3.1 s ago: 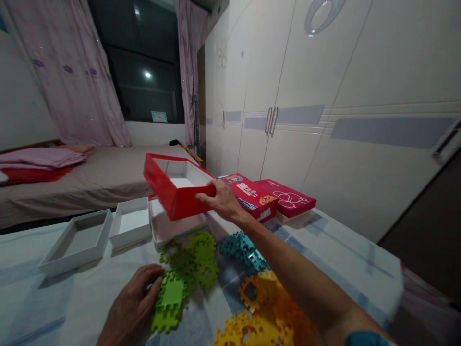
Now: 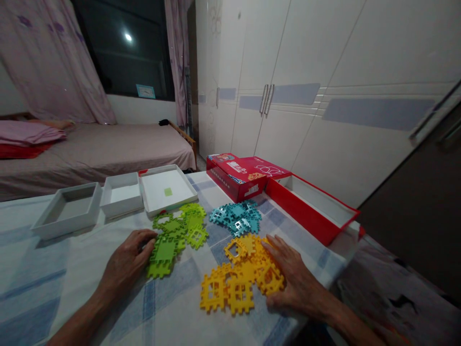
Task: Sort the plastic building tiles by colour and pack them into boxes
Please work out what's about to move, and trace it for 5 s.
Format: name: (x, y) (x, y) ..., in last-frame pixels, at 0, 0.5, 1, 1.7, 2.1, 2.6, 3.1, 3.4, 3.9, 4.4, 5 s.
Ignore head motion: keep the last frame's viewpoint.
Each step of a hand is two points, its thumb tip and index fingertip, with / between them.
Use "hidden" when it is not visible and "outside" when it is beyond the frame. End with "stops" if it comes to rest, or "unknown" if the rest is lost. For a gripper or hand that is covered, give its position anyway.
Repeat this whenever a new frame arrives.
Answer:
bunch of yellow tiles: (267, 269) (264, 257) (272, 254) (308, 198) hidden hidden hidden hidden hidden hidden hidden
bunch of yellow tiles: hidden hidden hidden (257, 251) (245, 245) (244, 246) (255, 233) (279, 204) (302, 194) (304, 200) (304, 200)
right hand: (268, 305)/(262, 246) (265, 269)/(264, 245) (268, 263)/(270, 250) (302, 184)/(311, 184) (241, 254)/(246, 235) (242, 255)/(245, 236) (252, 237)/(255, 224) (278, 196)/(287, 192) (294, 188)/(299, 182) (260, 269)/(263, 268) (237, 307)/(231, 252)

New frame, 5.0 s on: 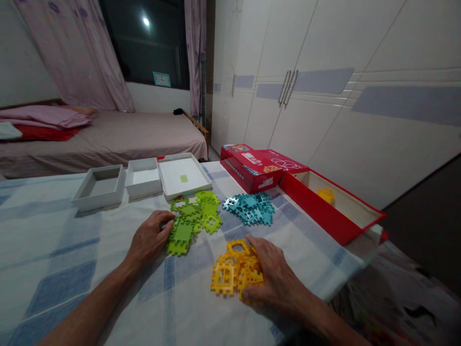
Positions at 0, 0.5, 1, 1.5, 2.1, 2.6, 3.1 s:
bunch of yellow tiles: (248, 271) (251, 265) (336, 178) (337, 207) (337, 207) hidden hidden
bunch of yellow tiles: (225, 272) (225, 272) (225, 272) (225, 272) (220, 277) (316, 185) (328, 196)
right hand: (249, 291)/(245, 241) (256, 275)/(253, 251) (327, 178)/(340, 175) (275, 217)/(274, 213) (218, 289)/(219, 272) (310, 180)/(310, 178) (240, 182)/(234, 178)

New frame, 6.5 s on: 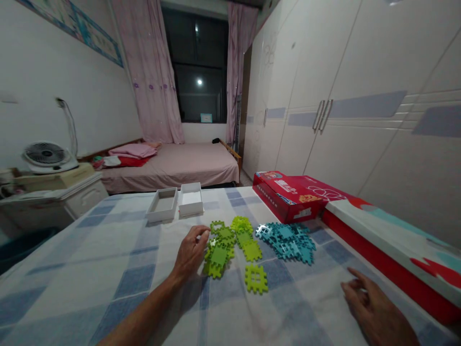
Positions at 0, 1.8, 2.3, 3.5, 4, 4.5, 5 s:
narrow white box: (191, 198) (251, 197) (315, 259) (348, 249) (359, 260) stops
bunch of teal tiles: (288, 235) (288, 235) (288, 235) (288, 235) (283, 232) (286, 233) (295, 224)
left hand: (208, 230)/(212, 231) (252, 207)/(254, 209) (327, 302)/(322, 309) (221, 247)/(225, 241) stops

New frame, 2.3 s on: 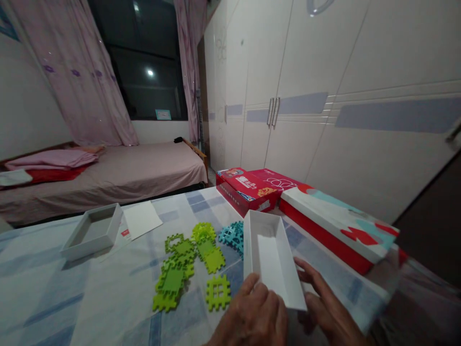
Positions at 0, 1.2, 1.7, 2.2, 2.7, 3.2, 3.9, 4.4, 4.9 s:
narrow white box: (270, 258) (299, 235) (307, 243) stops
bunch of teal tiles: (250, 233) (250, 233) (246, 230) (249, 231) (255, 220) (300, 222) (301, 233) (302, 237) (302, 237)
bunch of teal tiles: (261, 252) (261, 252) (261, 252) (261, 252) (261, 252) (261, 252) (261, 252) (268, 262) (269, 258)
left hand: (281, 305)/(278, 311) (175, 269)/(181, 260) stops
right hand: (303, 282)/(295, 260) (299, 251)/(297, 238) (241, 231)/(251, 221) (249, 236)/(252, 229) (255, 225)/(258, 216) (292, 219)/(298, 214) (305, 227)/(302, 233) (271, 290)/(261, 239) (271, 270)/(263, 249)

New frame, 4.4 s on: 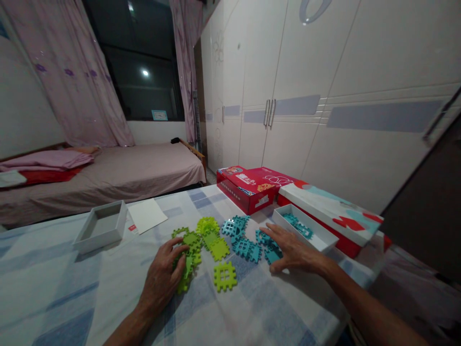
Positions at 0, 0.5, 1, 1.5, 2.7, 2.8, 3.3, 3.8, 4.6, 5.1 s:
bunch of teal tiles: (269, 247) (270, 244) (314, 210) (312, 222) (309, 234) (309, 234) (309, 234) hidden hidden hidden
small bunch of teal tiles: (247, 250) (247, 250) (247, 250) (247, 250) (263, 248) (262, 245) (250, 248) (300, 220) hidden hidden
bunch of teal tiles: (235, 227) (235, 227) (235, 227) (235, 227) (235, 227) (235, 227) (235, 227) (235, 227) (234, 229) (242, 233)
right hand: (272, 273)/(262, 230) (272, 256)/(264, 239) (307, 217)/(309, 211) (311, 218)/(311, 225) (265, 241)/(267, 247) (262, 237)/(264, 244) (254, 244)/(253, 236) (295, 208)/(295, 205) (228, 230)/(234, 217) (234, 231)/(241, 222)

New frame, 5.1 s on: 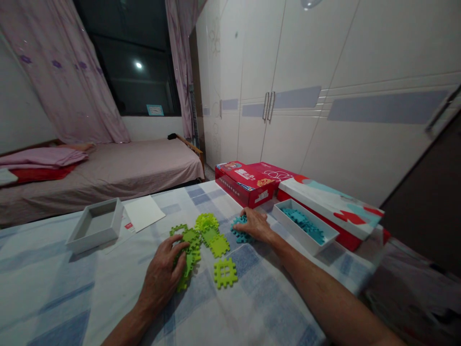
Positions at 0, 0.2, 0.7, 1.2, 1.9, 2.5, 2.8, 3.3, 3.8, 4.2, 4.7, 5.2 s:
bunch of teal tiles: (242, 229) (248, 227) (297, 211) (300, 214) stops
right hand: (234, 227)/(241, 218) (240, 222)/(246, 214) (287, 204)/(291, 200) (299, 216)/(298, 209) (303, 214)/(298, 215) (305, 215)/(301, 217) (309, 218)/(305, 216) (302, 211)/(298, 210) (304, 208)/(301, 211) (314, 217)/(309, 221) (300, 215)/(295, 211) (298, 219)/(302, 215)

